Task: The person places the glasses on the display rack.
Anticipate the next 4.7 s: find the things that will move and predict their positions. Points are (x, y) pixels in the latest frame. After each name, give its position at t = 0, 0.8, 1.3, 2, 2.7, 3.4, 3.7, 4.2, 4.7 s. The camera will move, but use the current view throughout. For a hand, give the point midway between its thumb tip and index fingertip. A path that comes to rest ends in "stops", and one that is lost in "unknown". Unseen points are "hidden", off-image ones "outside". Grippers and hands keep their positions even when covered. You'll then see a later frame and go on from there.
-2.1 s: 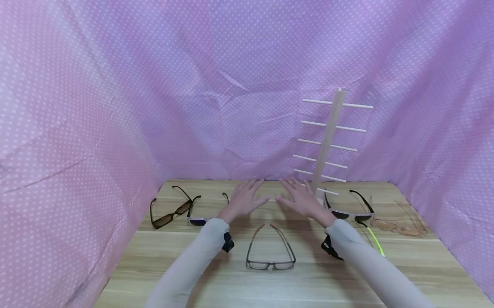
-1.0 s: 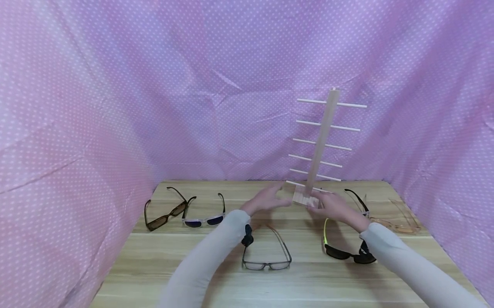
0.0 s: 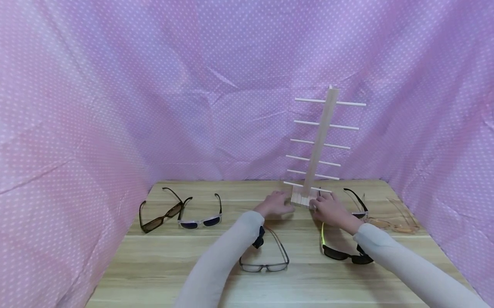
wooden glasses display rack: (319, 143) (319, 144) (318, 142) (309, 144) (281, 147) (269, 146) stops
left hand: (293, 203) (293, 210) (291, 210) (281, 210) (265, 211) (255, 209) stops
right hand: (313, 212) (313, 213) (311, 210) (306, 214) (286, 211) (274, 209) (271, 207) stops

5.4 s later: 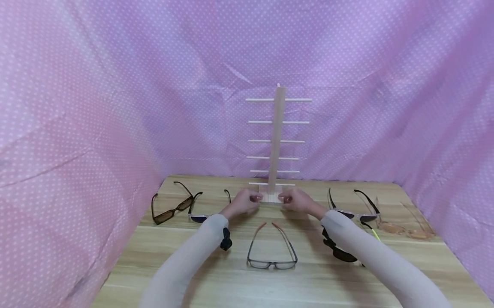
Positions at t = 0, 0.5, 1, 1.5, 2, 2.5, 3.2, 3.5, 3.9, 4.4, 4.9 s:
left hand: (260, 203) (261, 215) (237, 208) (205, 198) (196, 203) (191, 206) (188, 209) (189, 212) (190, 215) (191, 218) (192, 219)
right hand: (279, 203) (274, 212) (257, 213) (237, 205) (233, 199) (230, 204) (224, 207) (225, 209) (227, 209) stops

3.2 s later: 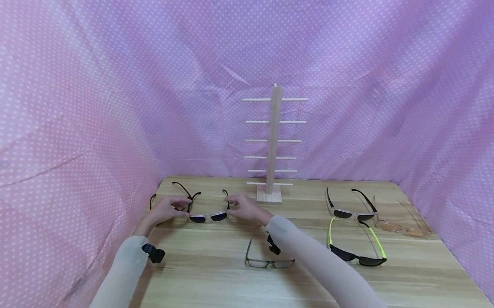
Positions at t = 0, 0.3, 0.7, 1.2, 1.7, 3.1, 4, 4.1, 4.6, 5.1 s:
silver-framed sunglasses with blue lenses: (208, 217) (209, 217) (211, 217) (211, 216) (213, 216) (242, 218) (268, 211) (269, 210) (269, 200) (271, 192)
left hand: (187, 210) (187, 212) (188, 215) (189, 218) (191, 219) (220, 219) (247, 210) (248, 208) (250, 198) (251, 190)
right hand: (223, 207) (224, 209) (225, 209) (226, 208) (228, 210) (262, 219) (287, 212) (288, 210) (288, 199) (288, 189)

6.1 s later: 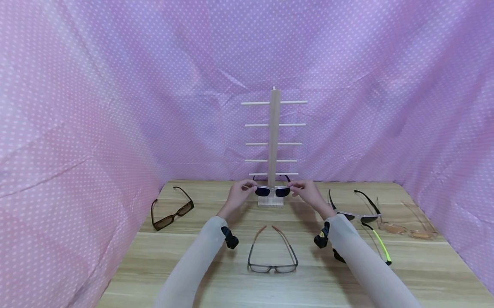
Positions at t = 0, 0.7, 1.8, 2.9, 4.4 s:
left hand: (255, 188) (254, 187) (252, 186) (280, 196) (335, 245)
right hand: (289, 187) (288, 187) (289, 185) (309, 197) (390, 247)

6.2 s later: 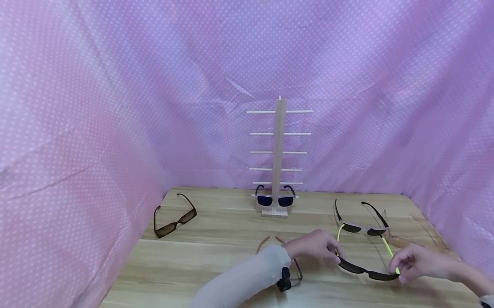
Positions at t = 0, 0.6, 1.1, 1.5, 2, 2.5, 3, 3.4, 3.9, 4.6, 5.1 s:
black sunglasses with neon green arms: (367, 270) (363, 260) (351, 242) (336, 232) (309, 221) (293, 217) (283, 210) (280, 206) (279, 200) (278, 193) (277, 189)
left hand: (342, 264) (338, 257) (327, 241) (312, 232) (285, 221) (269, 217) (260, 207) (258, 203) (258, 197) (257, 190) (257, 186)
right hand: (401, 281) (395, 266) (380, 247) (364, 235) (335, 223) (317, 218) (305, 211) (302, 205) (301, 198) (298, 191) (297, 186)

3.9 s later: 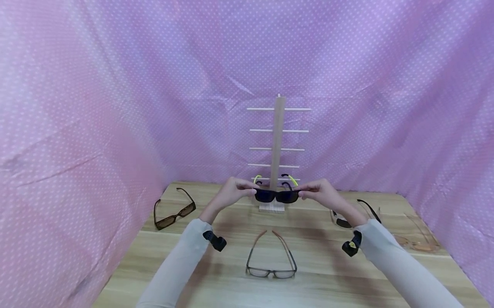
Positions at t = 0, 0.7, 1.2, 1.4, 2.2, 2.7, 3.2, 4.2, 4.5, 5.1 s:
black sunglasses with neon green arms: (276, 195) (276, 188) (275, 184) (275, 184) (274, 182) stops
left hand: (256, 191) (255, 185) (255, 181) (255, 180) (254, 178) (253, 178) (253, 178) (253, 177) (255, 177) (282, 189)
right hand: (297, 194) (295, 187) (294, 182) (293, 182) (292, 180) (291, 180) (292, 179) (293, 179) (295, 180) (314, 190)

